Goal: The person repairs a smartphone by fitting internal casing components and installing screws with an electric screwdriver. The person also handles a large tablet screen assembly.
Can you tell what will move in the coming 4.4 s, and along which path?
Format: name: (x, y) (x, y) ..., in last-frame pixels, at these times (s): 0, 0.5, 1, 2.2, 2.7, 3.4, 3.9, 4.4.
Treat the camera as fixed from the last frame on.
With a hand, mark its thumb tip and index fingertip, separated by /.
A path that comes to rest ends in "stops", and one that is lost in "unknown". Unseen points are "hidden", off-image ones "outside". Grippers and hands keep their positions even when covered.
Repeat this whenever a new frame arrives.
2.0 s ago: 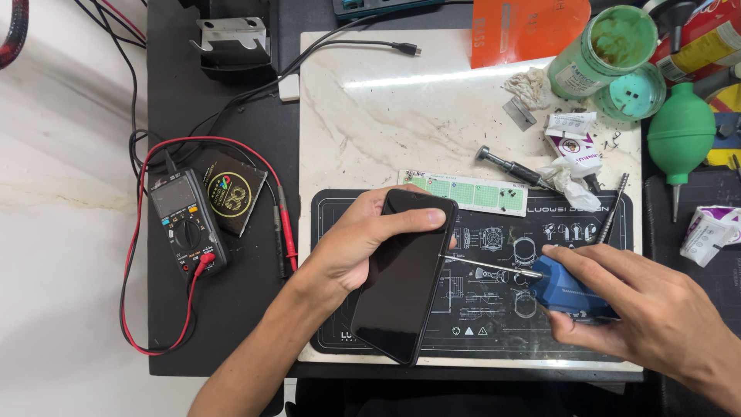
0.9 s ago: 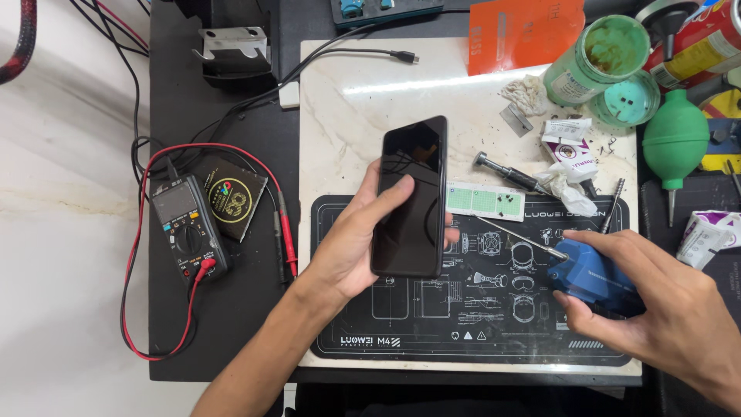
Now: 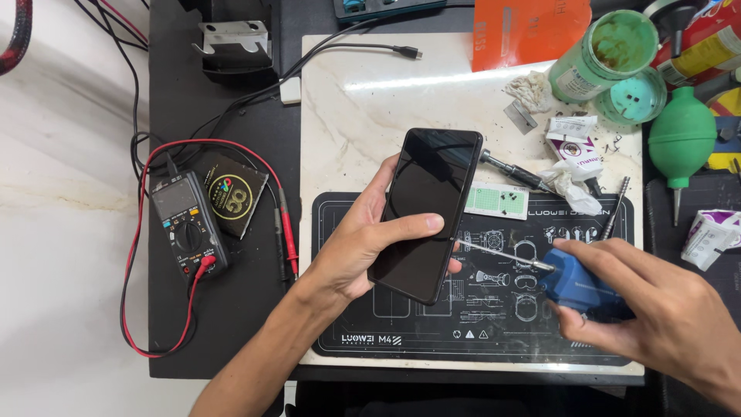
dark smartphone: (426, 215) (424, 213) (425, 212) (415, 201) (426, 185) (427, 193) stops
left hand: (435, 222)/(431, 151) (437, 219)/(429, 147) (438, 219)/(428, 147) (429, 203)/(422, 158) (441, 231)/(424, 137) (437, 234)/(429, 144) stops

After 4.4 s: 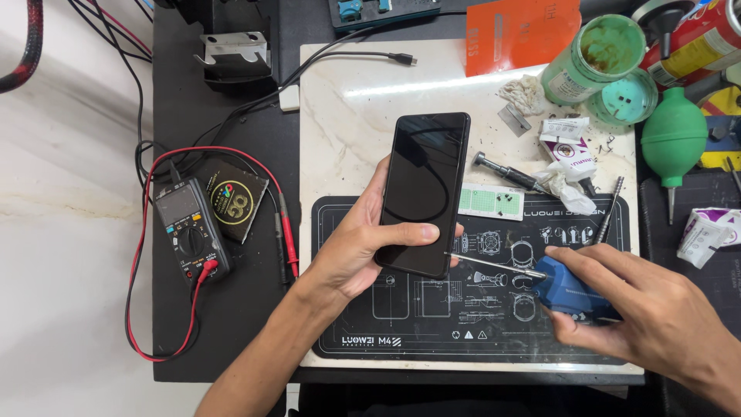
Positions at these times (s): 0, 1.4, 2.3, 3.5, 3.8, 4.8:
dark smartphone: (423, 196) (419, 195) (417, 192) (442, 261) (422, 294) (404, 300)
blue electric screwdriver: (573, 290) (573, 297) (570, 300) (665, 273) (629, 286) (602, 293)
left hand: (434, 234)/(427, 149) (431, 231)/(425, 151) (430, 229)/(420, 151) (440, 251)/(437, 211) (449, 295)/(454, 277) (445, 306)/(456, 282)
right hand: (555, 317)/(554, 253) (556, 326)/(552, 261) (552, 330)/(548, 263) (638, 305)/(645, 236) (601, 317)/(599, 241) (592, 320)/(576, 253)

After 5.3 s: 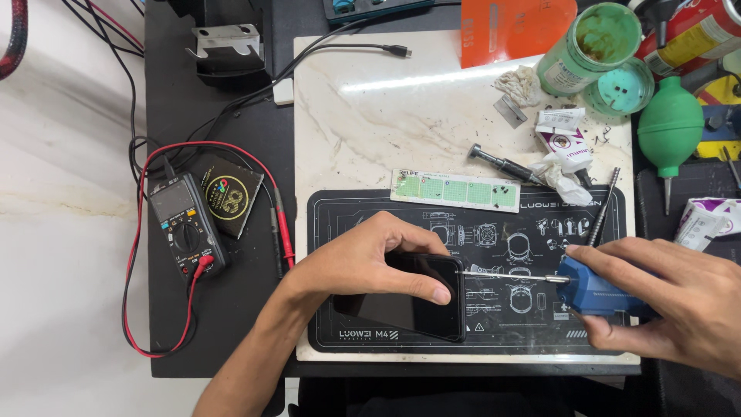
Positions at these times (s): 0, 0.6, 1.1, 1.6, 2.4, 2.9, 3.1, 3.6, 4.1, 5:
dark smartphone: (401, 295) (398, 294) (398, 291) (394, 291) (391, 286) (390, 284) (391, 284) (389, 279) (389, 273) (389, 293)
blue electric screwdriver: (599, 287) (602, 291) (605, 297) (605, 296) (601, 296) (601, 300) (601, 300) (599, 307) (599, 318) (600, 291)
left hand: (440, 301)/(450, 273) (439, 300)/(450, 274) (440, 297)/(449, 274) (436, 297)/(443, 279) (432, 293)/(443, 274) (432, 290)/(442, 272) (432, 291)/(440, 273) (431, 283)/(439, 266) (429, 278)/(437, 260) (434, 301)/(443, 281)
right hand: (590, 317)/(570, 249) (594, 325)/(570, 253) (597, 324)/(574, 256) (596, 322)/(577, 257) (591, 323)/(566, 257) (592, 326)/(568, 263) (591, 327)/(567, 263) (593, 333)/(566, 272) (593, 343)/(566, 282) (582, 322)/(571, 254)

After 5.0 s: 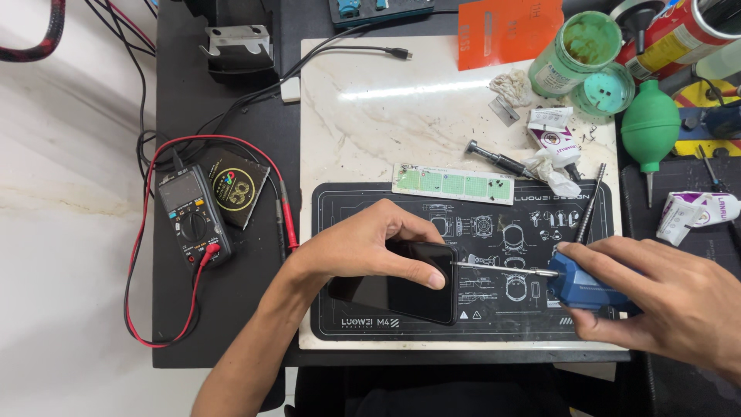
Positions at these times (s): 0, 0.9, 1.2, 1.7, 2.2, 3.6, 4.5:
dark smartphone: (393, 281) (392, 280) (394, 284) (393, 281) (392, 280) (391, 277) (476, 249)
blue electric screwdriver: (592, 283) (594, 294) (595, 288) (594, 290) (592, 298) (585, 316) outside
left hand: (436, 288)/(444, 270) (436, 288)/(443, 273) (438, 291)/(444, 276) (437, 288)/(443, 267) (436, 287)/(442, 272) (433, 284)/(440, 267) (501, 197)/(503, 189)
right hand: (575, 314)/(564, 249) (581, 322)/(562, 258) (580, 317)/(564, 251) (581, 318)/(565, 252) (579, 331)/(557, 262) (579, 345)/(554, 284) (723, 262)/outside

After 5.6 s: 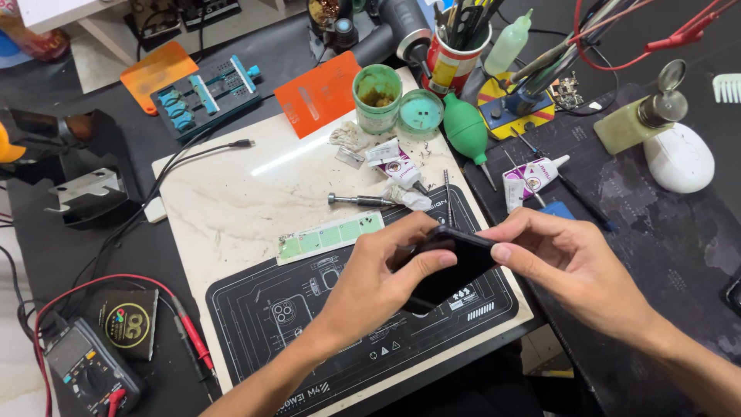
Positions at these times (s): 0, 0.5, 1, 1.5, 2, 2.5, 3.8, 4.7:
dark smartphone: (447, 266) (455, 296) (402, 299) (382, 303) (406, 293) (473, 293) (622, 398) (638, 410)
left hand: (450, 260)/(443, 249) (472, 284)/(459, 273) (417, 260)/(418, 252) (392, 266)/(398, 257) (406, 274)/(406, 272) (450, 273)/(458, 261) (581, 391)/outside outside
right hand: (501, 255)/(485, 246) (474, 262)/(505, 275) (455, 232)/(455, 223) (433, 230)/(445, 222) (445, 258)/(448, 246) (500, 321)/(495, 292) (670, 396)/(630, 360) outside

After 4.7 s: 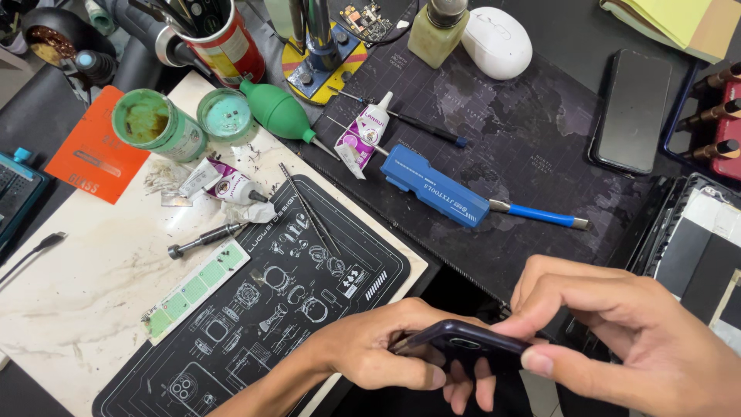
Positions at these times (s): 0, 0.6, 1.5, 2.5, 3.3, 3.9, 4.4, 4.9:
dark smartphone: (461, 343) (485, 312) (580, 109) (662, 27) outside outside outside hidden
large foil-lined screen housing: (709, 261) (709, 261) (709, 261) (709, 261) (740, 288) (702, 268) (671, 224) (588, 192)
left hand: (431, 379)/(496, 352) (439, 337)/(469, 330) (595, 81)/(535, 45) (598, 96)/(615, 30) (659, 222)/(664, 170) (691, 156)/(680, 152) (648, 120)/(637, 109) (524, 127)/(519, 97)
right hand: (531, 362)/(512, 340) (482, 289)/(496, 291) (586, 285)/(595, 277) (633, 326)/(656, 318) outside outside outside outside

